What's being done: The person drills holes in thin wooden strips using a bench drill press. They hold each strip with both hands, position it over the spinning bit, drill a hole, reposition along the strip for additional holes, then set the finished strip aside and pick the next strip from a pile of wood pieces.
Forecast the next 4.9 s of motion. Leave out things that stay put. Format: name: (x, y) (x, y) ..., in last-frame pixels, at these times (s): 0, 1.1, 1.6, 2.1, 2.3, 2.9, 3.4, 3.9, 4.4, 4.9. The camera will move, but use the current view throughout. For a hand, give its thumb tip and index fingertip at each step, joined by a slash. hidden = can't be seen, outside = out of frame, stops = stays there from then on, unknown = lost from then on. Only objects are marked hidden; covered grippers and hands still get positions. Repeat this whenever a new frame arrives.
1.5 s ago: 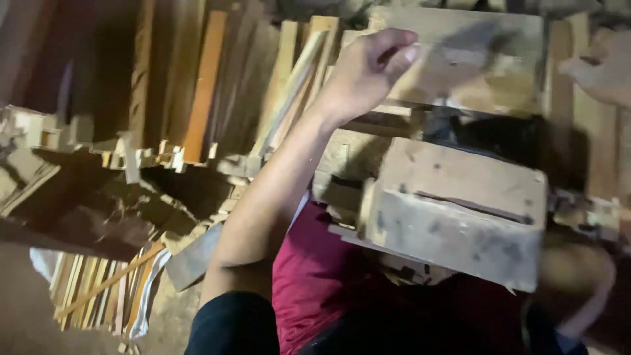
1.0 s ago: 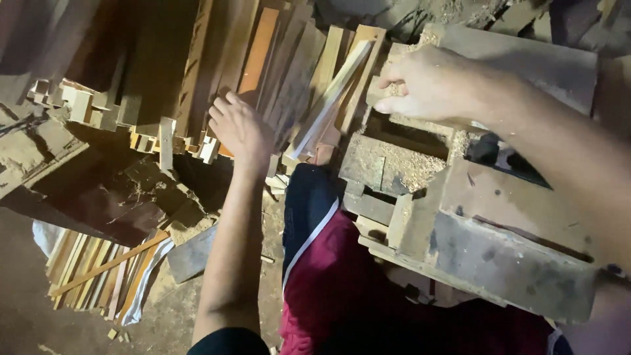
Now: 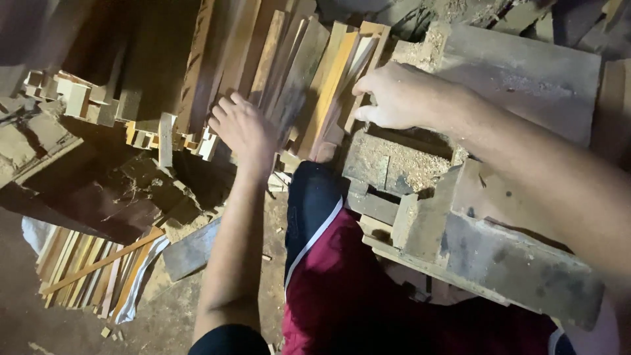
tan wooden strip: (263, 71) (311, 95) (303, 93) (303, 93) hidden hidden hidden hidden hidden hidden
reddish-brown wooden strip: hidden hidden hidden (238, 53) (312, 70) (311, 93) stops
left hand: (253, 117)/(238, 97) (306, 126)/(299, 129) (276, 97)/(265, 95) (241, 92)/(228, 99) (297, 116)/(287, 120) (252, 82)/(195, 79) (198, 92)/(172, 65) (72, 32)/outside (28, 0)/outside (55, 19)/outside
right hand: (358, 115)/(356, 92) (355, 138)/(356, 110) (354, 134)/(350, 101) (356, 134)/(353, 103) (351, 133)/(351, 105) (350, 130)/(344, 92) (350, 131)/(343, 92) (352, 132)/(345, 93) (353, 132)/(346, 96) (355, 134)/(348, 97)

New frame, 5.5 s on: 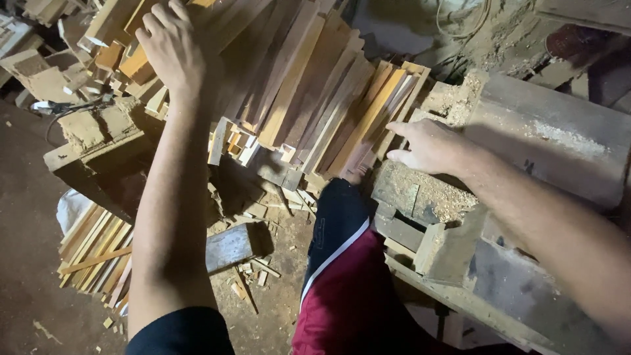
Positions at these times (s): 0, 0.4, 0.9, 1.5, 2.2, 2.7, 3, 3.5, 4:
bundle of wooden strips: (173, 30) (172, 31) (175, 33) (294, 58) (356, 102) (360, 114) stops
pale wooden strip with pencil line: hidden hidden hidden hidden (291, 61) (290, 62) (307, 71) (339, 85) (344, 70)
left hand: (172, 36)/outside (174, 32)/(171, 3) (175, 35)/(172, 5) (315, 82)/(255, 55) (347, 122)/(327, 105) (294, 84)/(282, 60) (301, 86)/(292, 63) (326, 98)/(335, 68) (336, 83)/(339, 62)

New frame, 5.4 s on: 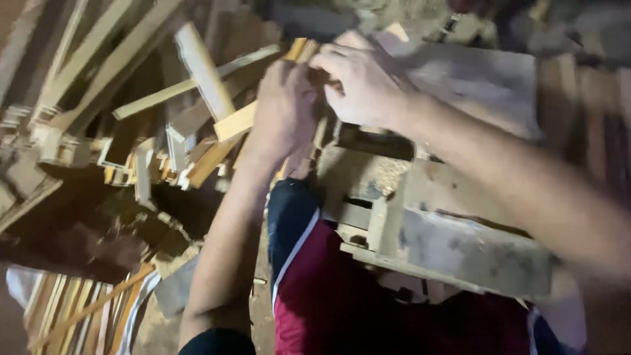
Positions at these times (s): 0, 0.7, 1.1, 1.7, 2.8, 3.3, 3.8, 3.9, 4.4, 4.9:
pale wooden strip with pencil line: (311, 82) (489, 97) (506, 108) (523, 104) (519, 106) (516, 99) (516, 100) (519, 100) (525, 111) (528, 111)
golden drilled wooden strip: hidden hidden hidden (612, 145) (617, 149) (583, 131) (579, 111) stops
left hand: (303, 94)/(309, 72) (408, 101)/(415, 76) (408, 110)/(424, 89) (437, 107)/(445, 91) (435, 110)/(442, 94) (431, 111)/(435, 96) (434, 111)/(430, 106) (436, 109)/(434, 101) (443, 115)/(446, 98) (443, 117)/(448, 99)
right hand: (332, 83)/(315, 68) (521, 120)/(522, 97) (496, 124)/(502, 99) (488, 114)/(497, 96) (589, 151)/(604, 158) (556, 158)/(583, 153) (568, 143)/(590, 134) (554, 125)/(574, 114) (470, 124)/(485, 101) (473, 125)/(489, 103)

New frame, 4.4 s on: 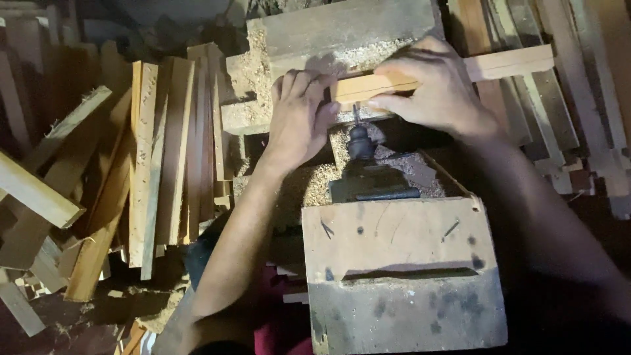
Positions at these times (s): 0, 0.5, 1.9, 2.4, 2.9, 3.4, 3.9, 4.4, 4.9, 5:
pale wooden strip with pencil line: (424, 77) (428, 75) (410, 79) (411, 80) (399, 78) (400, 79) (388, 78) (378, 84) (377, 86) (372, 80)
left hand: (336, 104)/(332, 82) (339, 105)/(334, 82) (328, 108)/(325, 83) (330, 110)/(326, 86) (336, 107)/(329, 79) (336, 108)/(327, 84) (320, 105)/(317, 86) (312, 112)/(305, 94) (315, 113)/(313, 82) (327, 105)/(322, 74)
right hand: (373, 102)/(379, 70) (378, 102)/(386, 69) (387, 100)/(393, 65) (389, 101)/(395, 69) (373, 100)/(377, 68) (373, 100)/(376, 70) (376, 95)/(380, 64) (394, 99)/(400, 62) (392, 98)/(397, 66) (378, 98)/(385, 65)

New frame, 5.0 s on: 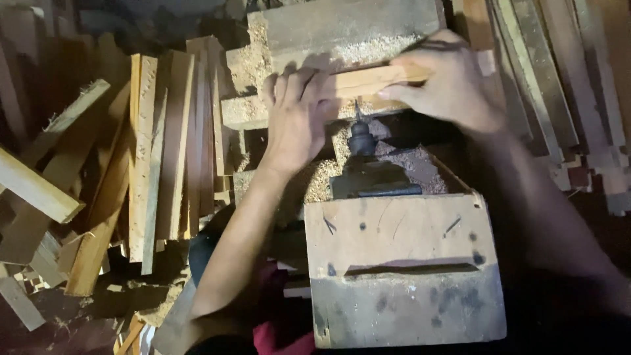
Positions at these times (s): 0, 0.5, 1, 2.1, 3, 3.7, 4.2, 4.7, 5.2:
pale wooden strip with pencil line: (377, 79) (369, 85) (372, 86) (359, 88) (343, 89) (330, 90) (325, 91) (316, 89) (307, 95)
left hand: (331, 104)/(327, 72) (332, 101)/(320, 80) (335, 108)/(322, 79) (331, 108)/(324, 79) (328, 107)/(319, 81) (320, 106)/(315, 84) (322, 110)/(314, 85) (315, 113)/(310, 84) (337, 100)/(318, 82)
right hand: (382, 97)/(390, 64) (397, 98)/(402, 60) (398, 99)/(405, 64) (379, 96)/(385, 67) (382, 98)/(388, 66) (384, 94)/(388, 62) (379, 97)/(384, 68) (380, 94)/(386, 59) (378, 97)/(382, 68)

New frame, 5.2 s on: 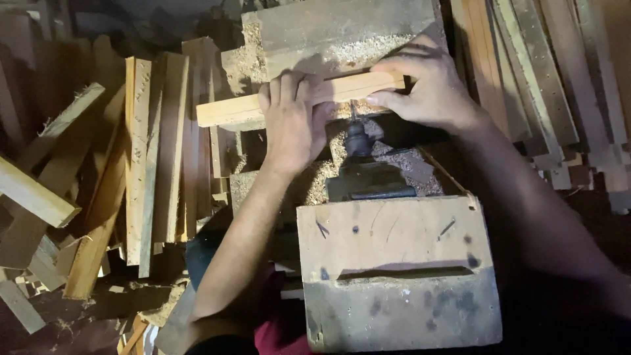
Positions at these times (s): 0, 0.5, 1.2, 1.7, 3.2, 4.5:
pale wooden strip with pencil line: (301, 97) (298, 100) (284, 101) (282, 104) (266, 109) outside
left hand: (332, 101)/(312, 84) (317, 116)/(309, 86) (332, 103)/(313, 84) (325, 116)/(315, 88) (328, 110)/(318, 86) outside
right hand: (373, 98)/(376, 69) (373, 93)/(375, 64) (364, 97)/(367, 71) (365, 102)/(367, 71) (366, 101)/(360, 76) outside

